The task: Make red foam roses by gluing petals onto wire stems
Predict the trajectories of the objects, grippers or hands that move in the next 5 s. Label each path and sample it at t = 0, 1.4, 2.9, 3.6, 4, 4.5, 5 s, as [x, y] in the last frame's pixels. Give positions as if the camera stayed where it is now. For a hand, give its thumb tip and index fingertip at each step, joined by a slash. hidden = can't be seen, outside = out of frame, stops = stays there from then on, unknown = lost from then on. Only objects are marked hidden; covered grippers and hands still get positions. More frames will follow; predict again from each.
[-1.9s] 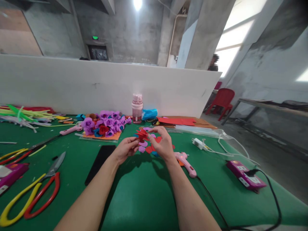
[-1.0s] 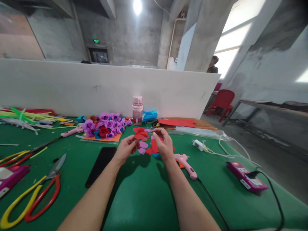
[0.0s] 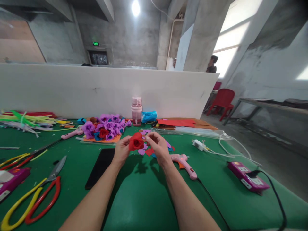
red foam rose on a wire stem: [136, 142] [130, 138] [133, 139] [134, 141] [135, 142] [136, 144] [137, 144]
left hand: [139, 142]/[138, 141] [135, 139]/[132, 134] [131, 140]/[131, 140] [135, 141]/[136, 140] [136, 142]/[137, 139] [138, 144]/[139, 141] [139, 144]/[140, 143]
right hand: [145, 137]/[145, 139] [142, 138]/[143, 140] [137, 143]/[135, 142] [141, 141]/[143, 141] [140, 140]/[141, 141] [141, 139]/[143, 143] [141, 138]/[143, 141]

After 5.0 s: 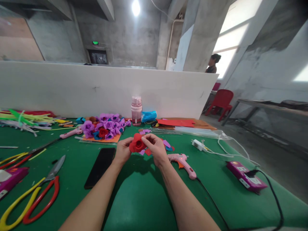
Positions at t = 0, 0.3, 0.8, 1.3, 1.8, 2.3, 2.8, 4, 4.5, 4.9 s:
red foam rose on a wire stem: [137, 144] [137, 144] [137, 143] [133, 139] [127, 133] [141, 137] [143, 137] [139, 143] [141, 147] [142, 144]
left hand: [139, 143]/[140, 142] [139, 144]/[140, 142] [138, 143]/[139, 141] [137, 140]/[135, 139] [134, 136]/[132, 135] [140, 143]/[140, 142] [140, 144]/[141, 143] [139, 144]/[140, 143] [142, 148]/[144, 147] [141, 145]/[142, 146]
right hand: [141, 138]/[143, 141] [142, 137]/[142, 140] [143, 137]/[142, 139] [137, 142]/[140, 144] [141, 138]/[142, 142] [136, 144]/[138, 137] [140, 139]/[140, 134] [158, 129]/[147, 134] [151, 131]/[143, 141] [160, 127]/[149, 132]

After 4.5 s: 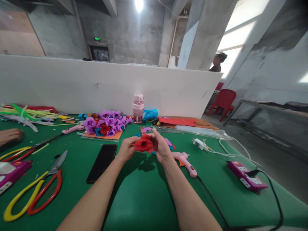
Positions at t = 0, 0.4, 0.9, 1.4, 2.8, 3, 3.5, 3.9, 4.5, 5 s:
red foam rose on a wire stem: [143, 144] [144, 141] [137, 132] [141, 134] [142, 136] [142, 136] [139, 132] [140, 136] [140, 140] [140, 139]
left hand: [143, 145]/[146, 144] [143, 142]/[144, 143] [140, 139]/[141, 140] [141, 142]/[143, 143] [145, 144]/[146, 146] [146, 144]/[146, 147] [143, 139]/[145, 140] [143, 140]/[144, 138] [140, 139]/[142, 135] [137, 138]/[140, 135]
right hand: [153, 128]/[145, 138] [163, 125]/[152, 130] [148, 133]/[148, 134] [145, 136]/[145, 134] [145, 136]/[146, 136] [147, 135]/[147, 137] [151, 132]/[150, 133] [147, 134]/[144, 133] [148, 136]/[145, 138] [148, 137]/[145, 135]

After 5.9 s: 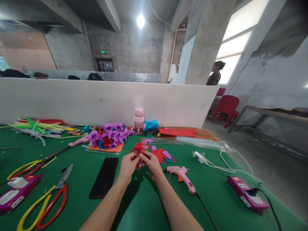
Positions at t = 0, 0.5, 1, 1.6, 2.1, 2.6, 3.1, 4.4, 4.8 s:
red foam rose on a wire stem: [139, 149] [142, 146] [140, 152] [133, 152] [137, 153] [137, 155] [139, 153] [139, 159] [135, 158]
left hand: [143, 156]/[142, 157] [138, 153]/[139, 154] [138, 156]/[139, 155] [138, 155]/[136, 151] [138, 157]/[138, 158] [141, 161]/[141, 160] [140, 159]/[141, 156] [139, 159]/[139, 155] [135, 158]/[133, 156]
right hand: [140, 154]/[139, 155] [142, 152]/[144, 154] [143, 156]/[142, 153] [138, 157]/[139, 157] [149, 149]/[148, 149] [144, 154]/[144, 154] [152, 147]/[151, 150] [144, 152]/[146, 157] [144, 150]/[143, 155]

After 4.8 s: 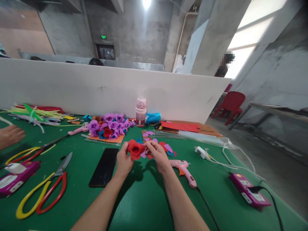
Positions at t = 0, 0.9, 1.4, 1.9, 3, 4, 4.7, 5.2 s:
right hand: [146, 142]/[145, 147] [145, 148]/[142, 144] [145, 149]/[141, 145] [147, 148]/[144, 146] [142, 147]/[143, 149] [145, 143]/[143, 147] [146, 142]/[144, 148] [141, 146]/[142, 150]

